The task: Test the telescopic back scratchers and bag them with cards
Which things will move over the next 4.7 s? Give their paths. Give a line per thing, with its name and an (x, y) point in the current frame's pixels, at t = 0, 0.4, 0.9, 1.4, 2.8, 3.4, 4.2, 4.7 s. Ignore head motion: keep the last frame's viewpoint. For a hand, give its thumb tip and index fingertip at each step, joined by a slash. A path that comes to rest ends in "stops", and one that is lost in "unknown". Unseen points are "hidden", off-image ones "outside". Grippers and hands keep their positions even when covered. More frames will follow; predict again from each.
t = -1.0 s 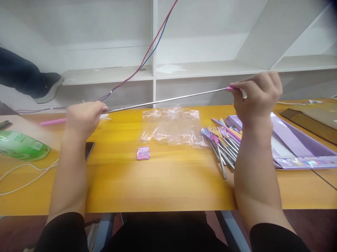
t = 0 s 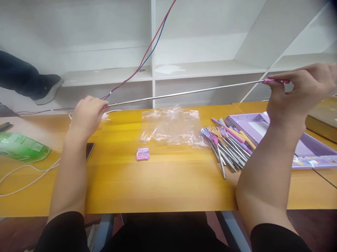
pink telescopic back scratcher: (174, 94) (171, 97) (157, 101) (153, 107) (154, 126) (154, 126) (169, 121) (174, 109)
left hand: (109, 108)/(107, 103) (109, 109)/(108, 109) (108, 109)/(109, 111) (115, 113)/(117, 114) (146, 128)/(143, 129) (148, 128)/(144, 130) (157, 138)/(153, 139) (150, 134)/(145, 147)
right hand: (262, 79)/(268, 81) (260, 77)/(263, 81) (231, 88)/(229, 89) (208, 95)/(210, 97) (163, 125)/(165, 128) (162, 125)/(165, 127) (162, 125)/(163, 125) (172, 122)/(160, 122)

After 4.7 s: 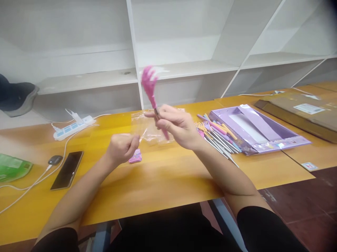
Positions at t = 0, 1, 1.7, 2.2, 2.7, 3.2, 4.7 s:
pink telescopic back scratcher: (156, 111) (179, 128) (188, 115) (189, 108) (196, 95) (205, 92) (163, 119)
clear plastic bag: hidden hidden hidden hidden (173, 121) (139, 104) (78, 118)
left hand: (138, 137)/(135, 149) (140, 137)/(131, 148) (142, 138)/(134, 147) (170, 135)/(168, 122) (181, 132)/(175, 122) (143, 98)/(155, 94) (134, 125)/(120, 109)
right hand: (156, 122)/(145, 124) (178, 134)/(177, 131) (176, 127)/(193, 124) (184, 118)/(183, 117) (185, 105)/(186, 104) (173, 119)/(174, 117) (164, 120)/(173, 128)

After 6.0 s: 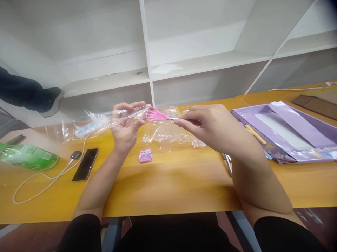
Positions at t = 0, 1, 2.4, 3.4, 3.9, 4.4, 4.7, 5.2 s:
pink telescopic back scratcher: (174, 120) (172, 121) (144, 114) (132, 119) (129, 117) (132, 110) (137, 111) (140, 112)
clear plastic bag: (103, 122) (103, 115) (105, 111) (117, 118) (123, 115) (129, 108) (134, 108) (136, 107)
left hand: (145, 122)/(131, 111) (146, 122)/(136, 106) (151, 117)/(146, 111) (159, 122)/(158, 120) (162, 125)/(164, 126) (157, 122)/(159, 126) (152, 119)/(151, 121) (160, 125)/(161, 125)
right hand: (176, 120)/(194, 132) (173, 123)/(195, 134) (178, 120)/(177, 120) (176, 127)/(175, 126) (166, 127)/(165, 129) (165, 133)/(162, 137) (163, 133)/(163, 137) (163, 134)/(160, 133)

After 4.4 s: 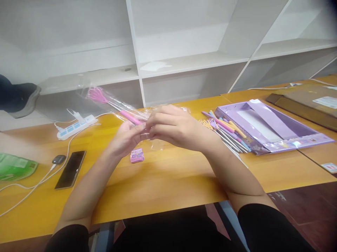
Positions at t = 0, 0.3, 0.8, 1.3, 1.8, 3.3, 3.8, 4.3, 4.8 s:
pink telescopic back scratcher: (118, 109) (124, 110) (128, 111) (129, 112) (130, 114) (112, 123) (109, 118) (99, 135) (95, 131)
clear plastic bag: (115, 107) (121, 107) (123, 106) (123, 106) (122, 109) (100, 121) (97, 115) (82, 136) (80, 133)
left hand: (146, 121)/(148, 125) (142, 118)/(141, 120) (149, 124)/(151, 124) (153, 126)/(155, 128) (159, 141)/(154, 128) (157, 136)/(151, 129) (155, 133)/(153, 128) (154, 135)/(155, 124) (147, 126)/(146, 122)
right hand: (155, 132)/(152, 136) (153, 132)/(153, 136) (153, 133)/(150, 132) (154, 135)/(154, 133) (154, 134)/(151, 126) (148, 135)/(155, 131) (146, 124)/(155, 128) (146, 123)/(153, 123) (144, 118)/(143, 121)

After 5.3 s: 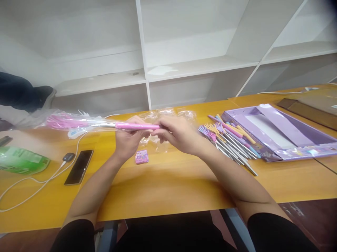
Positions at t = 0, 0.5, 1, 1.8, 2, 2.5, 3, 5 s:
pink telescopic back scratcher: (107, 125) (109, 117) (125, 122) (149, 132) (131, 138) (135, 141) (151, 152) (155, 134)
clear plastic bag: (95, 124) (96, 114) (112, 118) (144, 126) (129, 131) (133, 134) (151, 147) (154, 133)
small pink printed card: (142, 156) (142, 156) (142, 156) (142, 156) (142, 156) (141, 151) hidden (148, 125)
left hand: (154, 128)/(152, 130) (153, 130)/(154, 134) (147, 128)/(149, 118) (133, 108)/(136, 111) (130, 108)/(132, 110) (136, 112)/(138, 112) (156, 125)/(156, 128) unknown
right hand: (150, 131)/(156, 137) (153, 135)/(158, 139) (152, 130)/(151, 125) (168, 144)/(167, 150) (151, 154)/(152, 153) (139, 158)/(141, 152) (150, 139)/(150, 141) (151, 129)/(146, 128)

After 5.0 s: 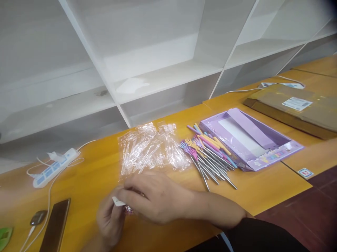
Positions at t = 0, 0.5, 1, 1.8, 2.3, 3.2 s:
pink telescopic back scratcher: (129, 209) (130, 209) outside outside outside outside
clear plastic bag: (128, 208) (129, 204) (138, 242) (138, 251) outside (136, 250)
small pink printed card: (119, 202) (119, 195) (118, 249) outside outside outside
right hand: (123, 207)/(119, 197) (126, 195)/(123, 192) (130, 218)/(135, 215) (142, 213)/(144, 219) (145, 225)/(125, 229) (139, 210)/(136, 213)

